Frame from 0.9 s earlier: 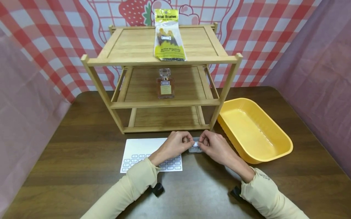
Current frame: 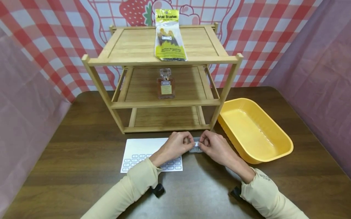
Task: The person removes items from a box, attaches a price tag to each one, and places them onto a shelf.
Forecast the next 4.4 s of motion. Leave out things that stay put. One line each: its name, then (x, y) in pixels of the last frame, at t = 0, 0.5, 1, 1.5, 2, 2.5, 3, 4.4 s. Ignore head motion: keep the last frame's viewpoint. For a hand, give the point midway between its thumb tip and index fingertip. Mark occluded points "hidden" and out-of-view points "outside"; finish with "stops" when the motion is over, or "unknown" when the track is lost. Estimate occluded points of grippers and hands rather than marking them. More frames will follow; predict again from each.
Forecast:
small clear plastic box of pins: (197, 145) (197, 145) (197, 145) (198, 145) (198, 145) (198, 144) (195, 142) (186, 135)
small white price tag sticker: (197, 144) (197, 144) (197, 144) (197, 144) (197, 144) (196, 144) (194, 142) (185, 134)
left hand: (197, 143) (196, 143) (196, 142) (196, 142) (197, 143) (196, 142) (194, 140) (154, 128)
right hand: (203, 143) (204, 142) (205, 141) (204, 141) (204, 143) (203, 143) (201, 141) (192, 134)

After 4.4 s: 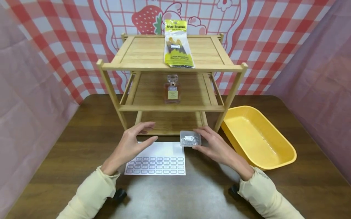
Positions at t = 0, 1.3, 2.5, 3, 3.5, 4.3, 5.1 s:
small clear plastic box of pins: (190, 139) (184, 132) (180, 127) (178, 125) (177, 122) (174, 122) (173, 122)
small white price tag sticker: (189, 138) (183, 130) (179, 125) (176, 123) (175, 122) (172, 121) (171, 121)
left hand: (159, 131) (125, 112) (119, 104) (122, 101) stops
right hand: (196, 138) (190, 131) (186, 125) (183, 123) (182, 121) (179, 120) (178, 120)

